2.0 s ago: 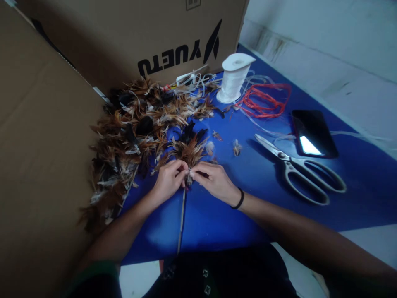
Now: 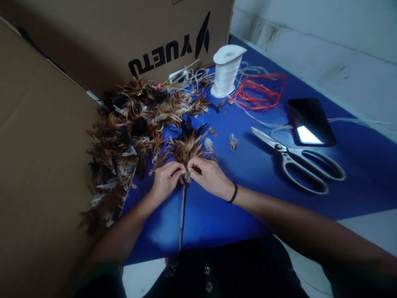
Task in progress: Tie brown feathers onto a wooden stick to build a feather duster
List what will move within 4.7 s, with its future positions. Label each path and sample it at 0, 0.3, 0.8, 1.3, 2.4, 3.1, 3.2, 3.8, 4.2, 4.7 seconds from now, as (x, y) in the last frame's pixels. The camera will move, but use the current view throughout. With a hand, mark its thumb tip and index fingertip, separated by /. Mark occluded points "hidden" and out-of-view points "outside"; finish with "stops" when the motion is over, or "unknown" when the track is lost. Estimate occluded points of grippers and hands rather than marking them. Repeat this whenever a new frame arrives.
left hand: (185, 170)/(186, 173) (184, 170)/(183, 172) (187, 171)/(181, 171) (183, 173)/(180, 172) (181, 179)/(182, 182) stops

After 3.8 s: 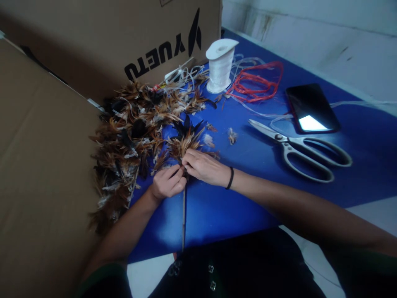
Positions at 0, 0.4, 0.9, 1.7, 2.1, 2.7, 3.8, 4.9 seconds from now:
left hand: (183, 179)/(184, 181) (183, 179)/(185, 181) (184, 178)/(185, 181) (184, 178)/(185, 181) (181, 177)/(183, 179) (178, 167)/(170, 165) (177, 172)/(180, 174) (180, 172)/(180, 174)
right hand: (187, 165)/(185, 168) (188, 165)/(184, 168) (189, 164)/(185, 167) (189, 164)/(186, 167) (191, 162)/(188, 166) (198, 165)/(193, 170) (187, 174)/(184, 178) (186, 167)/(188, 173)

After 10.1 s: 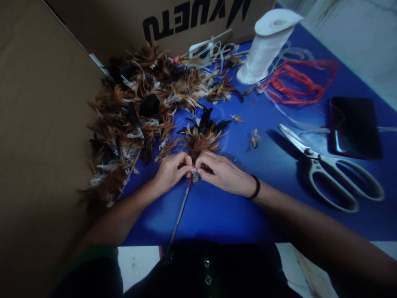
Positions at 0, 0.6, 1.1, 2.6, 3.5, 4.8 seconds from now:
right hand: (199, 170)/(199, 171) (200, 168)/(196, 171) (197, 167)/(194, 169) (199, 166)/(199, 169) (198, 169)/(198, 172) (198, 160)/(191, 161)

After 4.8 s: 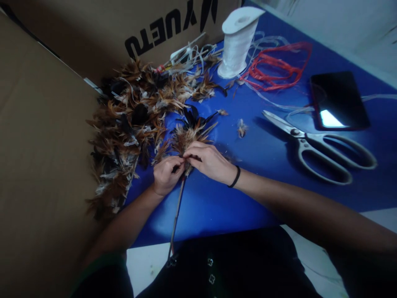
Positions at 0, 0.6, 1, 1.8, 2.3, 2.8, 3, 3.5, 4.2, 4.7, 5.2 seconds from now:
feather duster on wooden stick: (188, 155) (188, 154) (187, 155) (186, 155) (186, 155) (186, 155) (185, 154) (176, 151) (176, 150) (161, 140) (159, 135)
left hand: (183, 165)/(181, 164) (183, 165)/(181, 162) (184, 165)/(184, 164) (184, 166)/(184, 163) (180, 166)/(180, 162) (180, 163)/(171, 156) (179, 160)/(174, 155) (177, 165)/(175, 168) (170, 167)/(186, 171) (167, 158)/(170, 168) (161, 147)/(169, 159)
right hand: (189, 157)/(183, 159) (190, 159)/(186, 162) (191, 160)/(183, 161) (189, 160)/(186, 163) (194, 160)/(191, 164) (196, 162)/(194, 165) (195, 161)/(191, 164) (205, 150)/(199, 149) (171, 167)/(177, 174) (157, 153)/(166, 156) (160, 143)/(167, 150)

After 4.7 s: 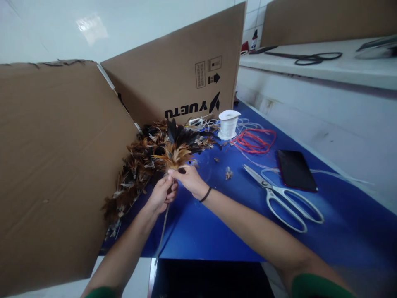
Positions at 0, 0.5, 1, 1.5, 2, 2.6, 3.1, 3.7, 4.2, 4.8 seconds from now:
feather duster on wooden stick: (173, 165) (173, 162) (181, 167) (193, 172) (192, 176) (192, 176) (194, 177) (194, 173) (196, 178) (196, 179)
dark feather tuft: hidden hidden hidden (158, 180) (160, 154) (174, 149) (172, 152) (157, 177) hidden hidden
brown feather tuft with white base: hidden hidden hidden hidden hidden hidden hidden (162, 181) (180, 171) (190, 169)
left hand: (174, 175)/(174, 184) (172, 169)/(175, 178) (189, 169)/(189, 176) (196, 180)/(194, 183) (193, 176)/(197, 181) (191, 176)/(196, 179) (195, 176)/(200, 181) (197, 179)/(199, 183) (196, 180)/(198, 181) (197, 178)/(200, 185)
right hand: (169, 171)/(173, 176) (172, 166)/(175, 173) (176, 167)/(174, 166) (160, 177)/(157, 178) (153, 158)/(159, 159) (166, 155)/(173, 153) (164, 157)/(171, 154) (167, 179)/(166, 180) (180, 168)/(180, 169) (196, 173)/(197, 179)

